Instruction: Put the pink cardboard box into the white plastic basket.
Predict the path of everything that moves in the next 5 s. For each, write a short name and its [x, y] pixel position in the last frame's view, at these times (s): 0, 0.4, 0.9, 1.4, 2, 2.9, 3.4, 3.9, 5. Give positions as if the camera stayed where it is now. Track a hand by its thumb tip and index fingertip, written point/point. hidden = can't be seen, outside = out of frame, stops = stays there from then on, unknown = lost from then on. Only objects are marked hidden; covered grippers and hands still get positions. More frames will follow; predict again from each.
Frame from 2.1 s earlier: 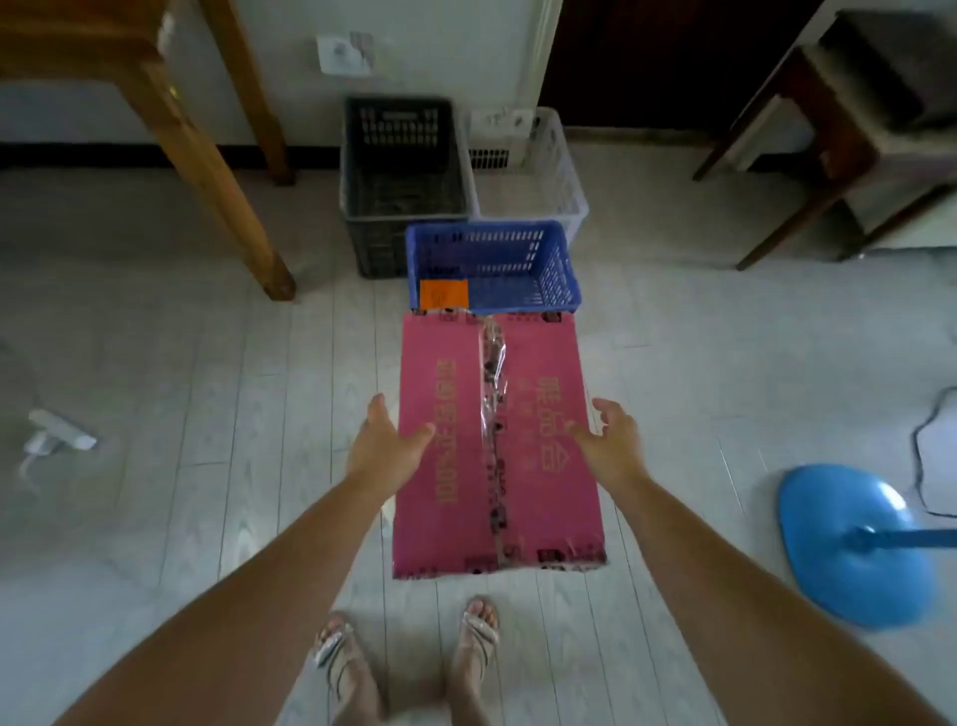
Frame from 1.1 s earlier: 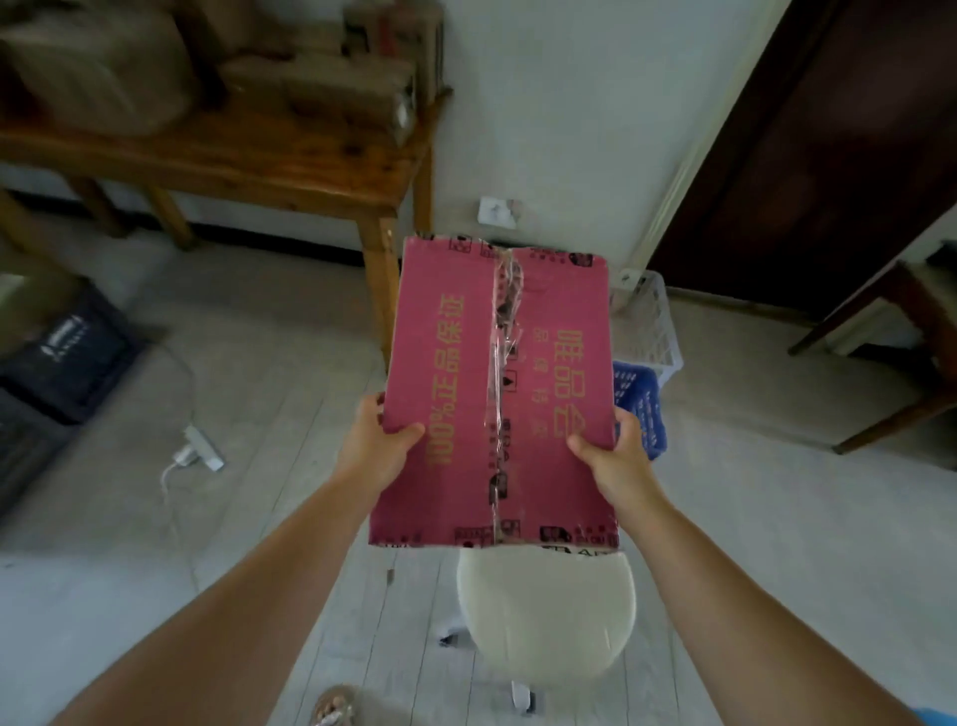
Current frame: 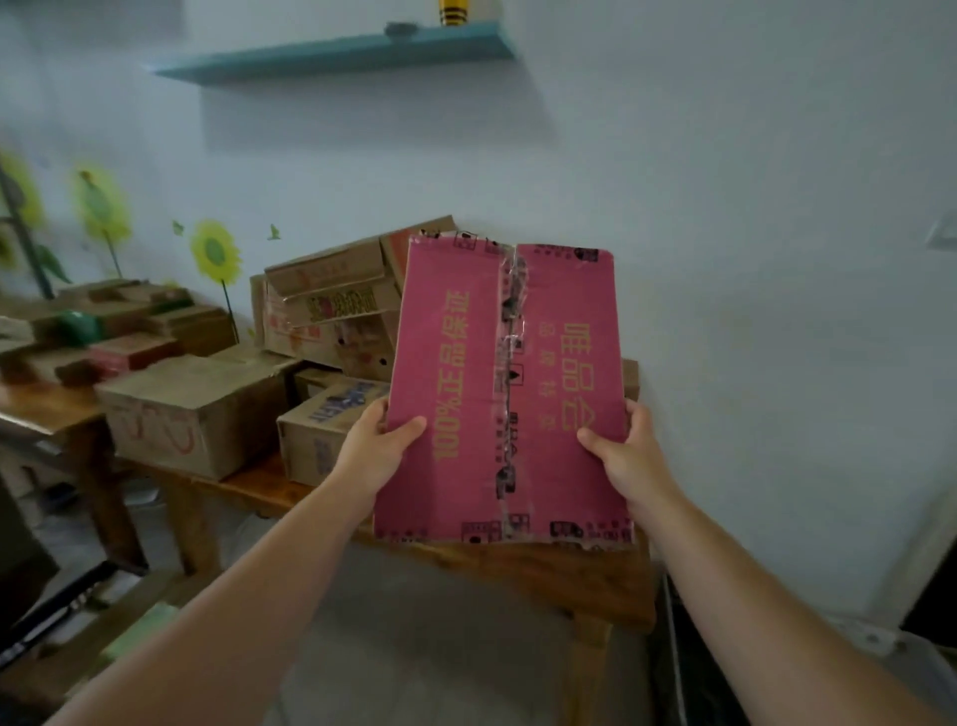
pink cardboard box: [507, 389] [504, 308] [484, 260] [482, 256] [493, 273] [496, 287] [498, 291] [551, 311] outside
left hand: [425, 413]/[413, 398] [438, 335]/[437, 330] [431, 284]/[435, 268] [412, 244]/[439, 260] [447, 256]/[448, 239] [450, 290]/[449, 269] [454, 305]/[457, 290] [495, 319]/[501, 326] [849, 491]/[855, 481]
right hand: [576, 424]/[610, 398] [558, 339]/[589, 323] [531, 288]/[559, 275] [590, 238]/[554, 246] [560, 259]/[558, 258] [545, 301]/[558, 284] [545, 326]/[560, 311] [610, 355]/[621, 348] outside

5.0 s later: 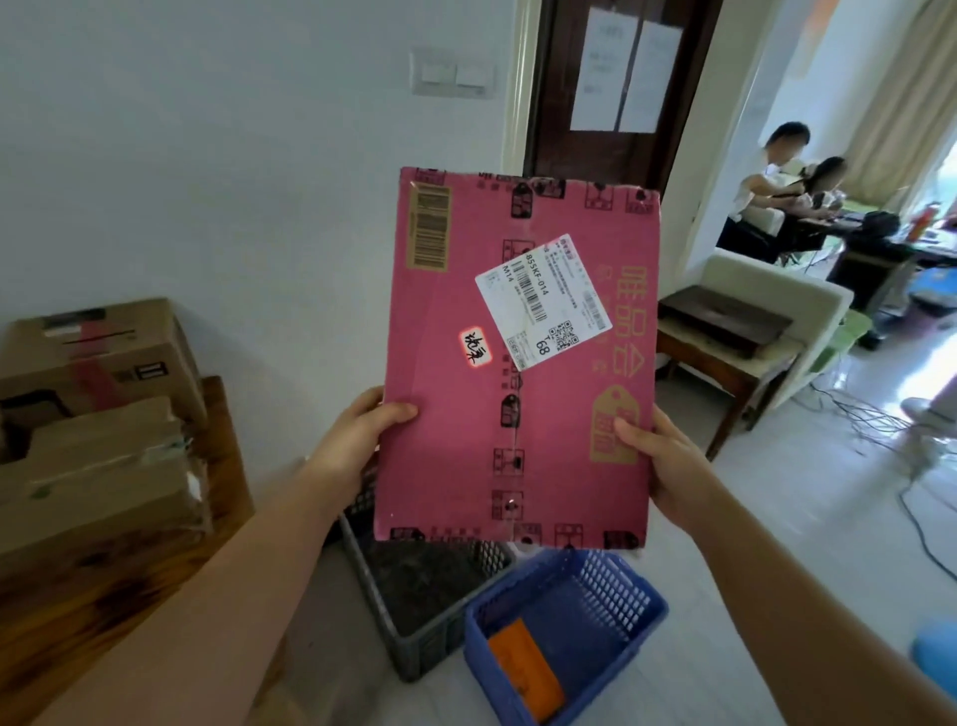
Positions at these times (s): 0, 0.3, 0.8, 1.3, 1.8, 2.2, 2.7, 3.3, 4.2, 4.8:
pink cardboard box: [519, 359] [512, 323] [522, 332] [552, 359] [526, 435] [522, 463] [513, 482] [512, 507] stops
left hand: [410, 410]/[413, 394] [428, 360]/[428, 347] [461, 359]/[459, 352] [523, 378]/[520, 375] [506, 450]/[498, 449] [497, 475]/[493, 475] [486, 501]/[483, 500] [508, 507]/[494, 517] [514, 505]/[504, 513] [505, 397]/[488, 406]
right hand: [608, 429]/[604, 394] [584, 369]/[582, 346] [584, 355]/[578, 342] [598, 356]/[593, 346] [563, 429]/[558, 426] [554, 455]/[548, 451] [545, 470]/[542, 460] [546, 503]/[540, 487] [552, 502]/[542, 495] [545, 407]/[548, 403]

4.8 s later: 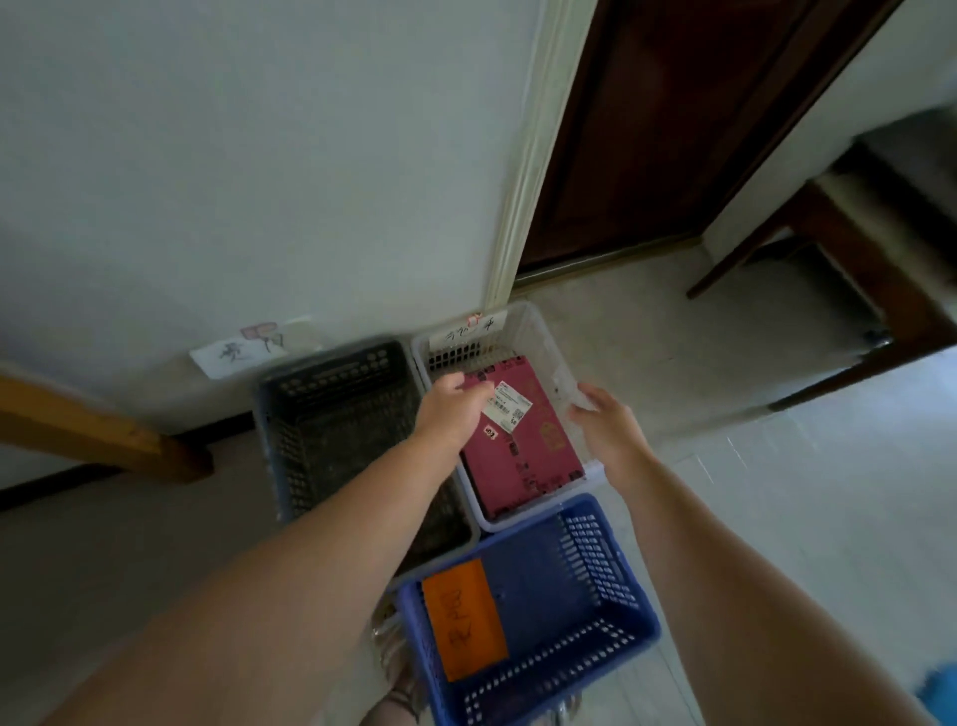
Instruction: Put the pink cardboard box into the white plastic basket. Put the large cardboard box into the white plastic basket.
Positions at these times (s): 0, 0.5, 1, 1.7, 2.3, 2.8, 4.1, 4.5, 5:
left hand: [488, 378]/[459, 371] [310, 481]/[281, 402] unknown
right hand: [568, 402]/[579, 380] [500, 439]/[512, 348] unknown

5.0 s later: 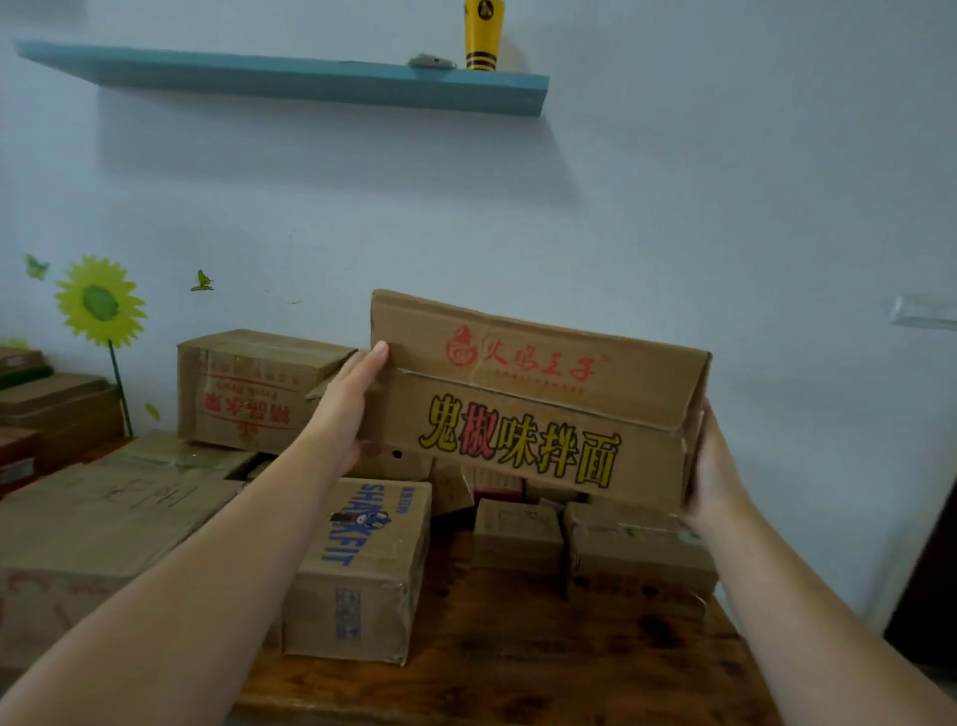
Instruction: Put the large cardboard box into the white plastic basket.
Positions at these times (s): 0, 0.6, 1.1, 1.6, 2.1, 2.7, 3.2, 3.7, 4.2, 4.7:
large brown noodle box: [531, 404] [544, 374] [563, 376] [556, 454] [576, 465] [618, 486] [651, 435] [850, 473] outside outside
left hand: [381, 342]/[399, 354] [384, 343]/[415, 353] [390, 417]/[413, 372] [436, 383]/[444, 373] [456, 399]/[459, 394] [508, 433]/[503, 422] [561, 403]/[550, 408] [756, 431]/[716, 434] outside/[923, 503] outside/[935, 511]
right hand: [693, 382]/[641, 386] [700, 388]/[665, 387] [693, 454]/[695, 402] [684, 417]/[676, 401] [681, 444]/[693, 415] [718, 485]/[729, 453] [742, 462]/[747, 441] outside/[955, 493] outside outside

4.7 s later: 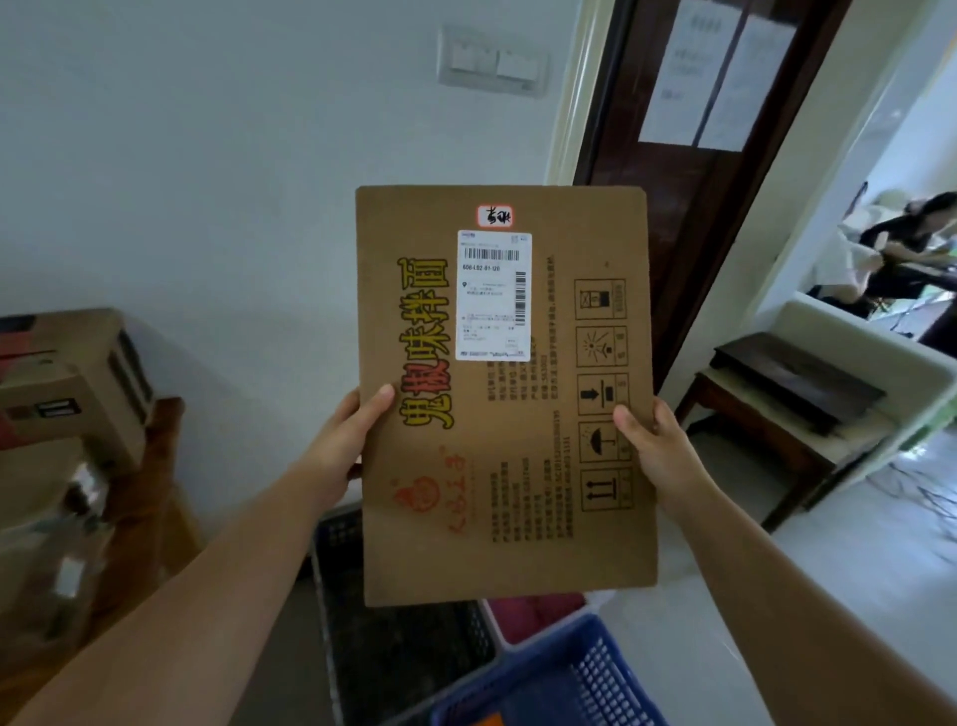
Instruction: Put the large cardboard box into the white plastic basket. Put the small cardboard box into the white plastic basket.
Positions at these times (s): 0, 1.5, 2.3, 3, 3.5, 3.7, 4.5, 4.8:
large brown noodle box: [507, 394] [529, 504] [521, 539] [519, 535] [519, 535] [519, 535] hidden hidden
left hand: [393, 385]/[392, 383] [485, 508]/[474, 517] [477, 544]/[458, 551] [481, 468]/[458, 464] [470, 406]/[446, 395] [447, 391]/[419, 378] outside unknown
right hand: [613, 410]/[622, 394] [570, 500]/[575, 491] [553, 529]/[559, 518] [532, 479]/[537, 487] [527, 412]/[528, 414] [519, 393]/[523, 390] outside unknown

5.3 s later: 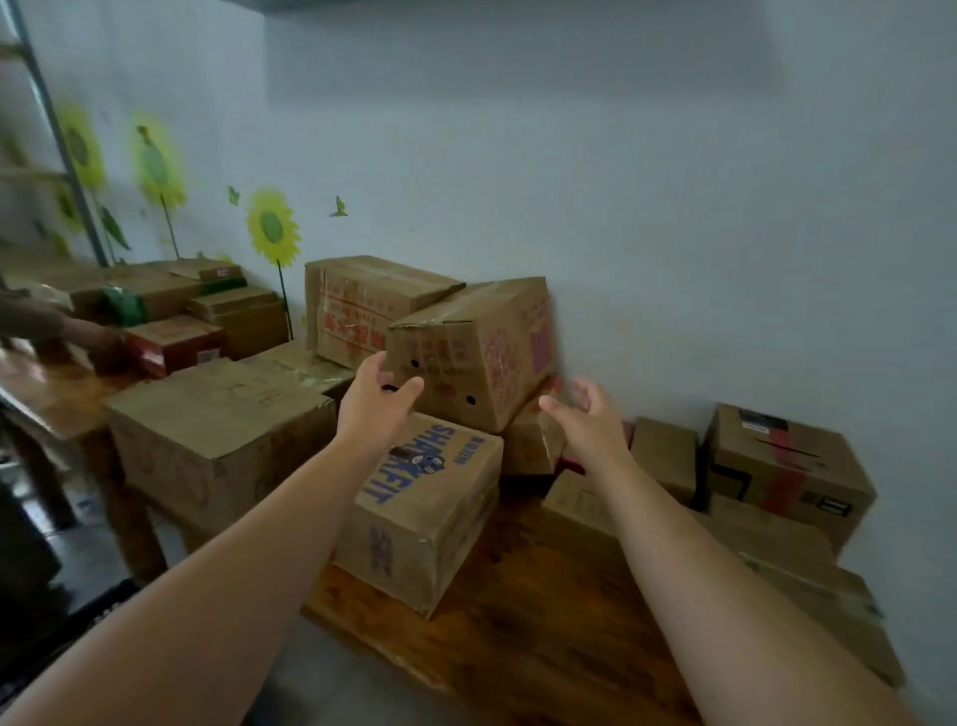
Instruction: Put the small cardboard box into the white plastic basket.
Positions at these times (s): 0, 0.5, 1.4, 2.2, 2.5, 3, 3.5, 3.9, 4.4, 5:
small brown box with holes and purple print: [476, 352] [476, 352] [479, 342] [507, 248] [496, 256] [490, 331] [491, 333] [514, 321] [640, 367] outside
left hand: [414, 370]/[378, 346] [413, 354]/[387, 347] [415, 331]/[415, 309] [416, 245]/[429, 244] [404, 251]/[427, 256] [413, 256]/[430, 244] [404, 265]/[431, 267] [430, 281]/[439, 288] [537, 304]/[554, 322] outside
right hand: [541, 392]/[572, 374] [485, 374]/[524, 356] [462, 365]/[518, 342] [521, 240]/[525, 251] [511, 231]/[524, 250] [485, 269]/[547, 268] [497, 304]/[529, 291] [513, 314]/[544, 308] [648, 376]/[697, 394] outside

